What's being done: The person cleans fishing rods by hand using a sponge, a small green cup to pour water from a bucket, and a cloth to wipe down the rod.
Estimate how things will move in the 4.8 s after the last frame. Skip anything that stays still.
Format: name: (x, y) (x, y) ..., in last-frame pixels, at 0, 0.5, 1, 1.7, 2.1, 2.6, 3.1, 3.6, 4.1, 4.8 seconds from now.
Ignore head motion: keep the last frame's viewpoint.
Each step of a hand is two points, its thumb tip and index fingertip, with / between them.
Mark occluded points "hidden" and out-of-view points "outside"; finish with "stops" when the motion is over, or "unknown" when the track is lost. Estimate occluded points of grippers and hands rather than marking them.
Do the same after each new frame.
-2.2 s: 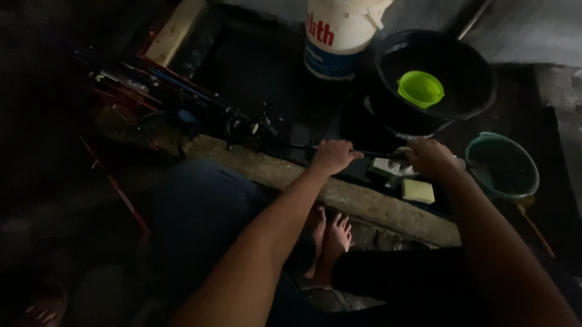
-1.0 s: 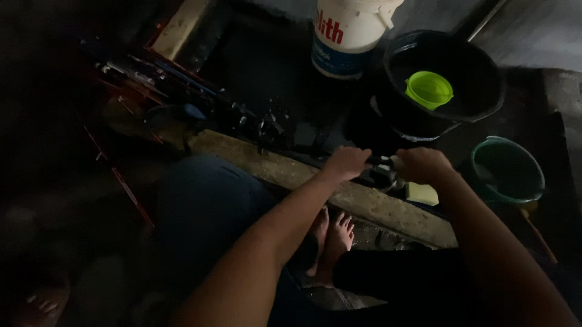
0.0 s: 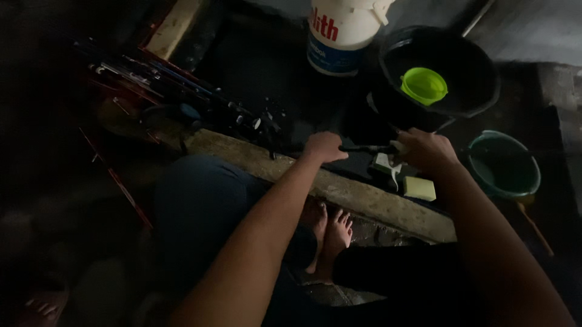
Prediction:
black fishing rod with reel: (391, 150) (437, 153) (440, 155) (405, 167) (434, 137) (427, 151) (444, 162) (458, 153) (405, 155) (437, 159)
off-white cloth: (397, 148) (380, 158) (375, 154) (400, 149) (375, 139) (371, 152) (385, 163) (401, 145) (414, 150) (380, 163)
left hand: (357, 156)/(337, 151) (370, 157)/(356, 155) (355, 160)/(344, 159) (371, 161)/(364, 158) (363, 154)/(354, 147) (365, 159)/(354, 143) (372, 162)/(362, 147) (363, 155)/(355, 141) (369, 158)/(362, 144) (372, 157)/(368, 143)
right hand: (397, 158)/(397, 142) (377, 152)/(383, 146) (385, 163)/(385, 152) (405, 137)/(409, 137) (384, 153)/(386, 139) (376, 162)/(378, 149) (397, 145)/(401, 153) (400, 137)/(410, 146) (420, 148)/(422, 154) (385, 147)/(391, 147)

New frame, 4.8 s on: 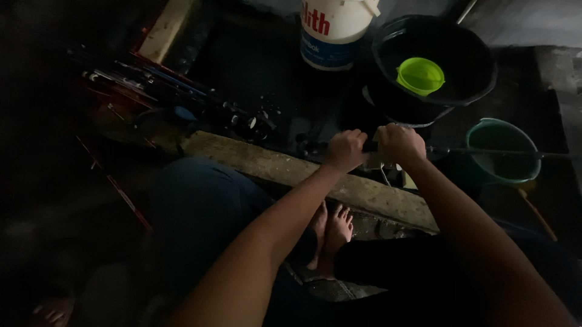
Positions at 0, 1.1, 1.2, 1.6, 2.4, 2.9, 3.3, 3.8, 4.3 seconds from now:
black fishing rod with reel: (436, 150) (458, 144) (459, 143) (414, 154) (442, 154) (442, 146) (432, 151) (442, 158) (424, 132)
off-white cloth: (379, 156) (406, 139) (408, 138) (413, 129) (382, 154) (385, 123) (364, 141) (391, 136) (368, 117)
left hand: (371, 150)/(366, 137) (364, 151)/(358, 136) (364, 151)/(359, 135) (363, 155)/(356, 143) (367, 134)/(362, 119) (353, 120)/(349, 136) (360, 130)/(358, 145) (369, 129)/(359, 152) (350, 123)/(353, 141)
right hand: (384, 139)/(389, 139) (410, 135)/(414, 136) (411, 130)/(417, 133) (419, 111)/(423, 122) (388, 139)/(395, 141) (393, 121)/(399, 127) (365, 138)/(373, 137) (402, 126)/(409, 125) (365, 129)/(375, 123)

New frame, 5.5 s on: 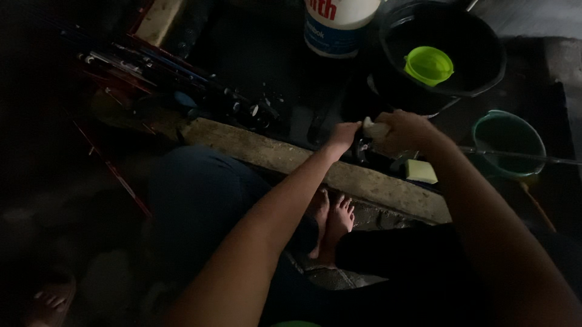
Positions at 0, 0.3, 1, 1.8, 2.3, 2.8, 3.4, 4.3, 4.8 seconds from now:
black fishing rod with reel: (462, 150) (435, 144) (458, 148) (439, 151) (442, 143) (437, 143) (445, 147) (461, 152) (452, 151)
off-white cloth: (376, 131) (361, 129) (373, 126) (368, 167) (378, 119) (358, 120) (399, 111) (380, 127) (376, 126)
left hand: (368, 122)/(366, 129) (362, 122)/(354, 126) (365, 121)/(360, 128) (362, 125)/(358, 127) (367, 126)/(366, 120) (357, 133)/(362, 126) (386, 142)/(380, 126) (376, 146)/(371, 132) (364, 143)/(366, 129)
right hand: (375, 144)/(375, 123) (358, 144)/(359, 125) (371, 131)/(371, 113) (356, 168)/(354, 156) (380, 107)/(387, 103) (354, 125)/(362, 119) (391, 112)/(400, 105) (379, 135)/(377, 118) (377, 131)/(374, 114)

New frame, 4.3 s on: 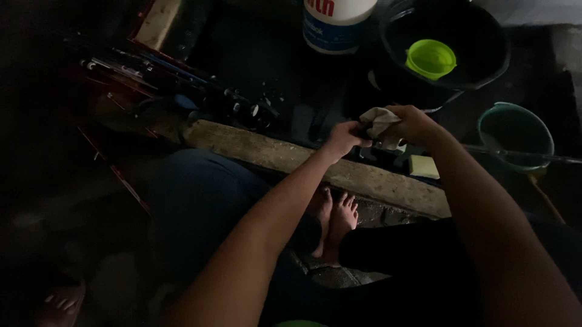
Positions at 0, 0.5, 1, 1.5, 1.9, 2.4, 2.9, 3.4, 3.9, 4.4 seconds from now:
black fishing rod with reel: (464, 148) (454, 148) (445, 144) (451, 144) (444, 142) (447, 145) (444, 143) (451, 149) (439, 147) (453, 147)
off-white cloth: (380, 124) (376, 124) (398, 101) (364, 115) (355, 126) (375, 108) (363, 123) (366, 125) (353, 136) (381, 144)
left hand: (376, 144)/(371, 130) (364, 142)/(365, 127) (368, 140)/(363, 125) (369, 138)/(359, 121) (363, 139)/(355, 125) (364, 143)/(357, 120) (342, 128)/(345, 116) (353, 125)/(348, 130) (349, 125)/(347, 122) (347, 119)/(350, 117)
right hand: (379, 133)/(377, 116) (377, 129)/(373, 112) (394, 107)/(404, 99) (369, 118)/(374, 100) (364, 136)/(360, 116) (365, 121)/(379, 105) (378, 143)/(381, 125) (364, 141)/(377, 134) (350, 151)/(357, 123) (369, 133)/(381, 141)

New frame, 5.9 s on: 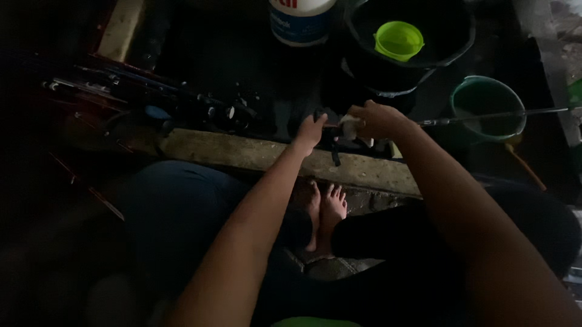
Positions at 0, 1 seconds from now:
black fishing rod with reel: (431, 122) (414, 125)
off-white cloth: (352, 127) (350, 115)
right hand: (365, 130)/(352, 123) (358, 110)/(365, 103)

